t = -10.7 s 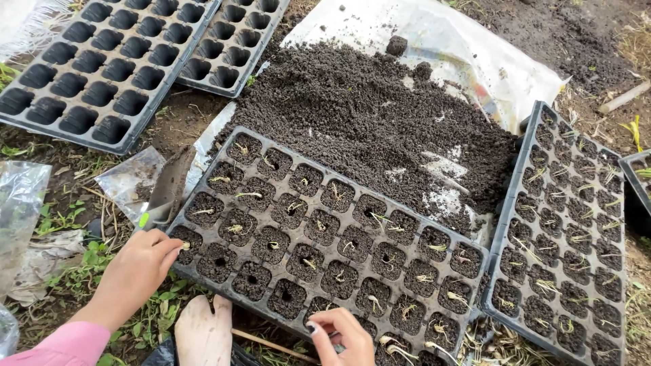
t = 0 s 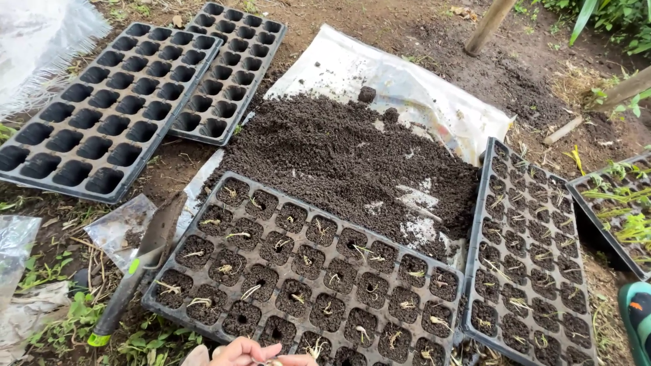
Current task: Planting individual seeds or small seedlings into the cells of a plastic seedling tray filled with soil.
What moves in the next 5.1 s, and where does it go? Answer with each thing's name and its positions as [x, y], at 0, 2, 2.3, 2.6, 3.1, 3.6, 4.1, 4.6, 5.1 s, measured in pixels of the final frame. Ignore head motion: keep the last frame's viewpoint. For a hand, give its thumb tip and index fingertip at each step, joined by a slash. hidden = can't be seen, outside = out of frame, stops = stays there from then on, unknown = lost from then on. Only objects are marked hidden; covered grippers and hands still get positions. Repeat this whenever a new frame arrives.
sprout with long white shoot: hidden [216, 315] [203, 306] [233, 324] [233, 325] [234, 326] stops

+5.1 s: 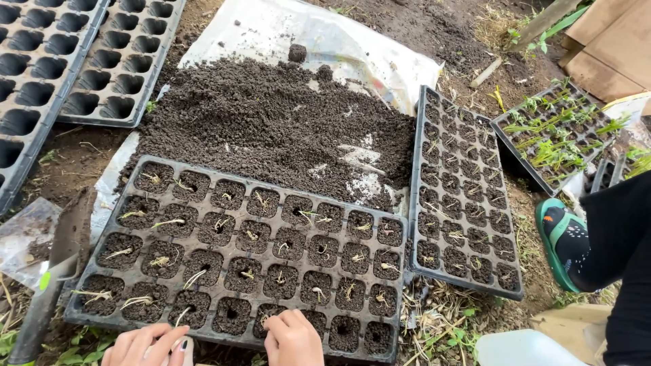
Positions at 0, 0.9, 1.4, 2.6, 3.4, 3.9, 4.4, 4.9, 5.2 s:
sprout with branching roots: [265, 321] [280, 331] [273, 323] [462, 297] [446, 293] [436, 290] [296, 323] [272, 331] [276, 331]
sprout with brown root clump: [427, 258] [427, 258] [427, 258] [427, 258] [426, 262] [430, 280] [317, 324] [288, 330] [291, 331]
left hand: [179, 347]/[186, 329] [261, 324]/[270, 314] [264, 320]/[267, 317] [249, 343]/[256, 330] [243, 345]/[250, 333] [244, 347]/[251, 333] [294, 343]/[305, 304] [281, 342]/[283, 327] [276, 344]/[283, 335]
right hand: [275, 330]/[266, 327] [293, 339]/[293, 335] [292, 327]/[291, 329] [464, 323]/[466, 317] [426, 277]/[432, 258] [456, 302]/[451, 287] [332, 316]/[320, 317] [287, 330]/[284, 326] [281, 334]/[284, 327]

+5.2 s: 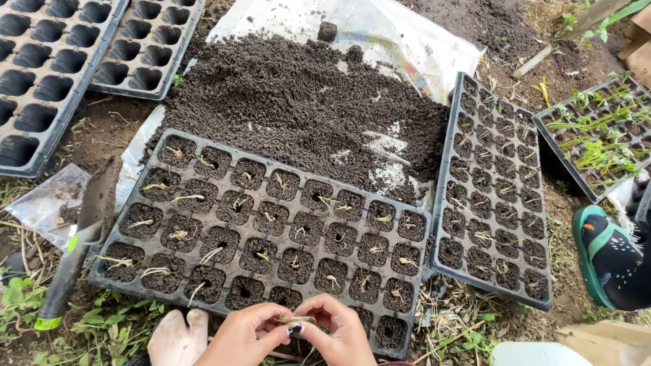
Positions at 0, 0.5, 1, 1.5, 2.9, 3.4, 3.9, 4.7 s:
sprout with branching roots: [291, 319] [290, 322] [280, 336] [276, 338] hidden hidden hidden hidden
sprout with brown root clump: [305, 319] [305, 306] [463, 270] [450, 249] stops
left hand: [289, 331]/[297, 322] [283, 329]/[289, 327] [276, 343]/[274, 344] [268, 345]/[270, 345] unknown
right hand: [295, 322]/[298, 315] [313, 309]/[310, 307] [465, 285]/[469, 272] [458, 252]/[449, 249] unknown

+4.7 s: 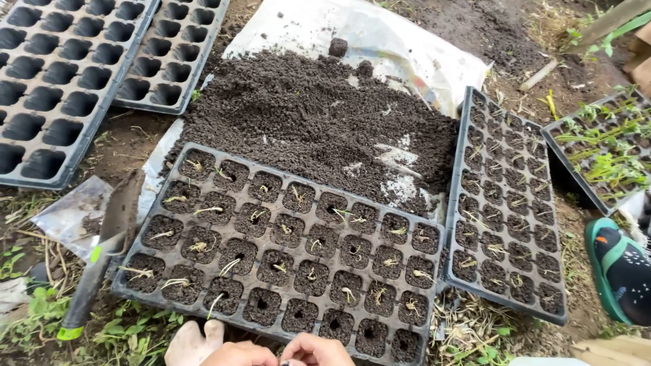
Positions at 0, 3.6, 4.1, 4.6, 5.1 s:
small white sprout: hidden [334, 321] [300, 316] [297, 322] [297, 322]
left hand: [262, 362]/[259, 355] [252, 339]/[252, 330] [253, 340]/[254, 330] [252, 341]/[253, 329] [244, 339]/[246, 329]
right hand: [283, 359]/[286, 359] [343, 326]/[342, 320] [309, 323]/[305, 316] [302, 326]/[309, 304] [443, 321]/[450, 294]

